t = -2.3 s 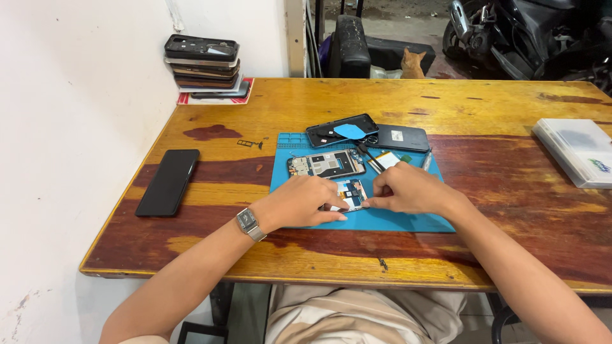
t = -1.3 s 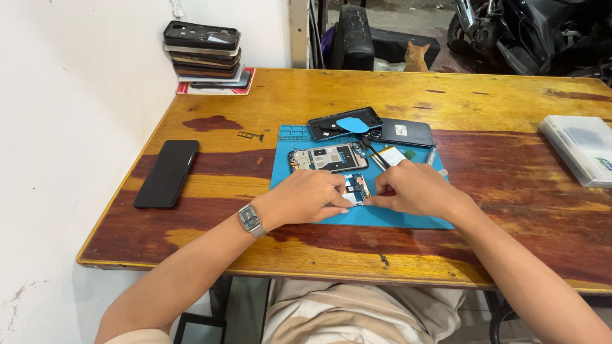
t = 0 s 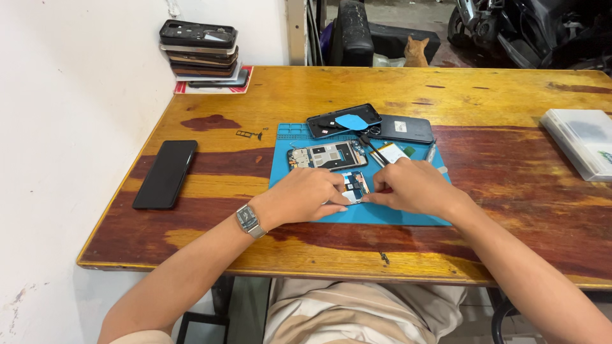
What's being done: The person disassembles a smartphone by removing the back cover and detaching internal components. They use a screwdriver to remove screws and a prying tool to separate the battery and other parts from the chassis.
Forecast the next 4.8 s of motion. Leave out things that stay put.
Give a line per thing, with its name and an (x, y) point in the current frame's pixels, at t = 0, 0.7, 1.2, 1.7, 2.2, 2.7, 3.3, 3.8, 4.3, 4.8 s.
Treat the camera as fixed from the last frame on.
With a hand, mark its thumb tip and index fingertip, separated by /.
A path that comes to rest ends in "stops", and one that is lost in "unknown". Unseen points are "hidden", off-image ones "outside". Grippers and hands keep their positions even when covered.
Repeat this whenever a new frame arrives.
red-handled metal prying tool: (404, 184) (398, 188) (371, 194) (367, 202) (365, 205) (373, 199) (366, 203) (363, 211) (362, 215) (361, 210)
right hand: (368, 201)/(384, 199) (363, 202)/(379, 201) (366, 206)/(360, 198) (371, 210)/(358, 202) (368, 211)/(363, 204) (376, 209)/(369, 201) (371, 209)/(358, 202) (362, 212)/(367, 206) stops

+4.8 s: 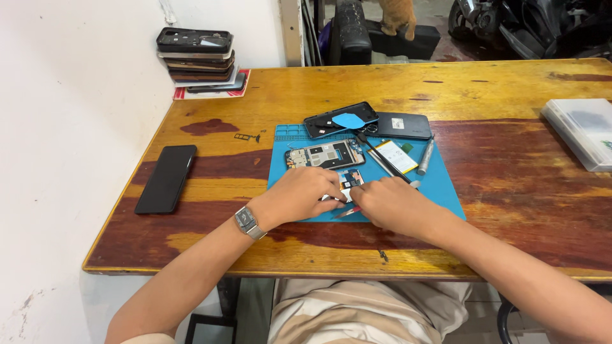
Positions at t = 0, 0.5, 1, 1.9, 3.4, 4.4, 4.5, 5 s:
red-handled metal prying tool: (361, 207) (359, 207) (357, 207) (377, 163) (378, 147) hidden hidden (400, 178)
left hand: (336, 205)/(341, 201) (336, 203)/(341, 201) (339, 205)/(340, 202) (340, 209)/(344, 203) (342, 215)/(350, 201) (339, 208)/(343, 183) (338, 209)/(343, 196) (340, 209)/(349, 199)
right hand: (364, 206)/(367, 202) (357, 210)/(360, 203) (357, 210)/(359, 201) (374, 144)/(371, 166) (363, 192)/(362, 120) (365, 187)/(373, 186) (367, 190)/(376, 187) (364, 195)/(377, 192)

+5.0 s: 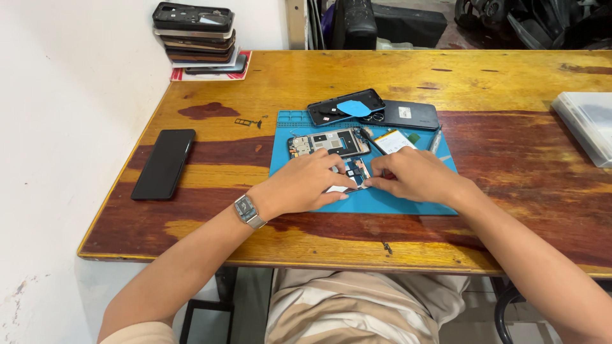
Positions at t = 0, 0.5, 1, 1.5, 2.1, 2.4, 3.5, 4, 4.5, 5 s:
red-handled metal prying tool: (406, 170) (405, 173) (403, 177) (401, 180) (411, 173) (409, 175) (404, 179) (402, 183) (399, 184) (409, 177)
right hand: (369, 186)/(382, 183) (367, 184)/(377, 182) (362, 186)/(372, 180) (360, 188)/(369, 179) (372, 184)/(388, 183) (369, 185)/(386, 186) (364, 186)/(385, 191) (362, 189)/(379, 195) (359, 188)/(374, 193) (367, 183)/(383, 186)

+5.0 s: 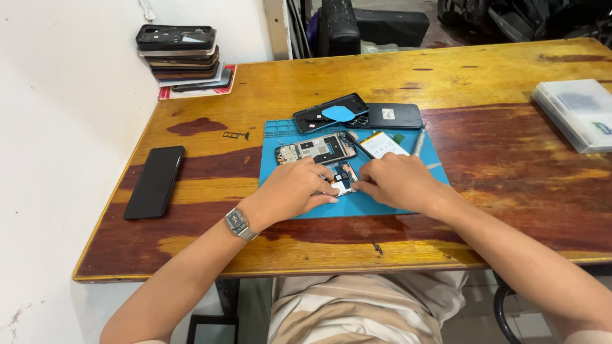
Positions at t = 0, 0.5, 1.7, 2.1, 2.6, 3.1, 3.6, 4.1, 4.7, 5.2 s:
right hand: (356, 187)/(372, 188) (351, 189)/(367, 189) (361, 192)/(370, 187) (360, 193)/(358, 186) (357, 196)/(363, 191) (354, 196)/(362, 193) (360, 194)/(363, 188) (356, 197)/(358, 189) stops

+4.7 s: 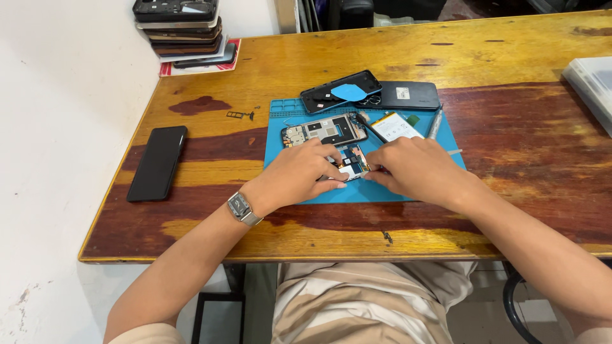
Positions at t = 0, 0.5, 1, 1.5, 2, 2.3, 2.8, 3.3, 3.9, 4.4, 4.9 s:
red-handled metal prying tool: (411, 164) (406, 167) (407, 166) (376, 150) (377, 133) (384, 129) (385, 143) (395, 169) (393, 175) (391, 174) (395, 170)
right hand: (368, 179)/(372, 171) (364, 180)/(368, 174) (367, 176)/(365, 168) (367, 155)/(375, 149) (378, 118)/(381, 124) (386, 111)/(389, 120) (392, 138)/(381, 136) (386, 176)/(365, 166) (386, 180)/(362, 175) (389, 181)/(359, 175) (387, 174)/(363, 171)

